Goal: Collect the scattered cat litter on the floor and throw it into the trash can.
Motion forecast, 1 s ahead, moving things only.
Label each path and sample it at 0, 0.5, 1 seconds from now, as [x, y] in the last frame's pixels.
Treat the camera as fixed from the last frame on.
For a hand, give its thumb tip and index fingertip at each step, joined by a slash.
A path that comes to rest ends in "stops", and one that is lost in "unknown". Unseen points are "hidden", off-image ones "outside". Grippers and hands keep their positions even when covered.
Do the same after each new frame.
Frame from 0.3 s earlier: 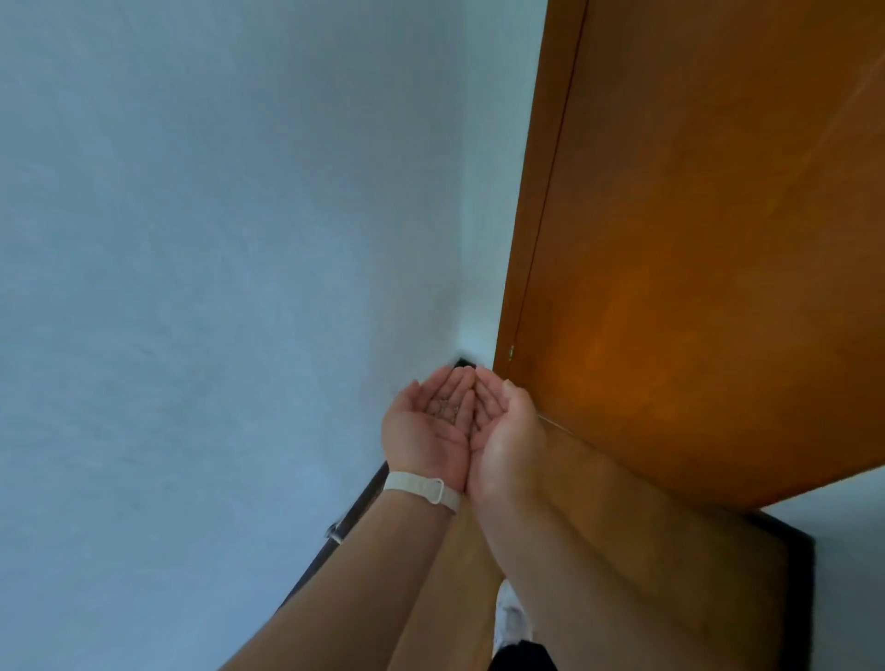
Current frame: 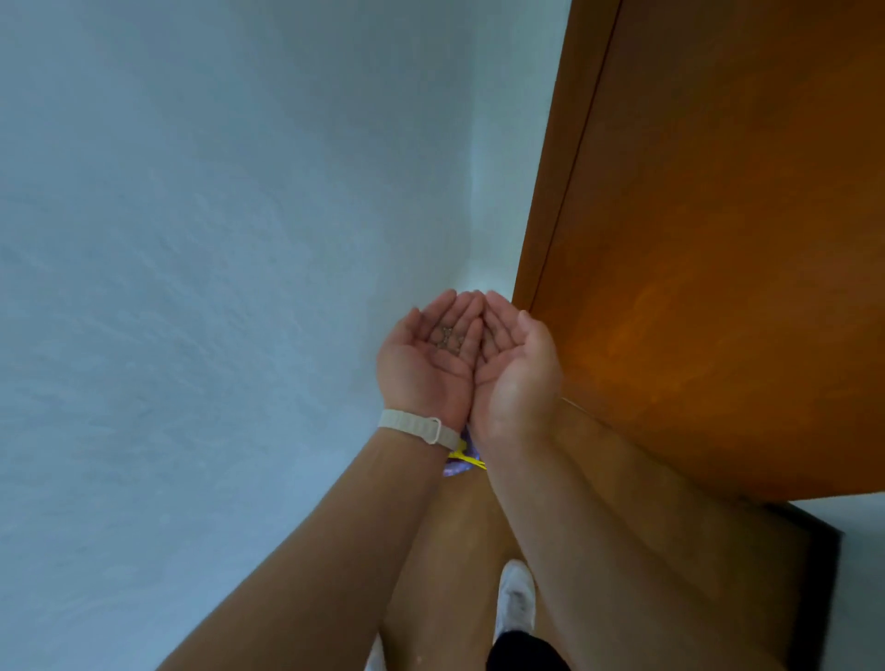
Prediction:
handful of cat litter granules: [448, 339] [424, 393] [423, 417]
left hand: [425, 313]/[463, 298] [415, 377]/[435, 371] [418, 405]/[431, 402]
right hand: [517, 318]/[483, 297] [459, 383]/[446, 373] [441, 407]/[434, 403]

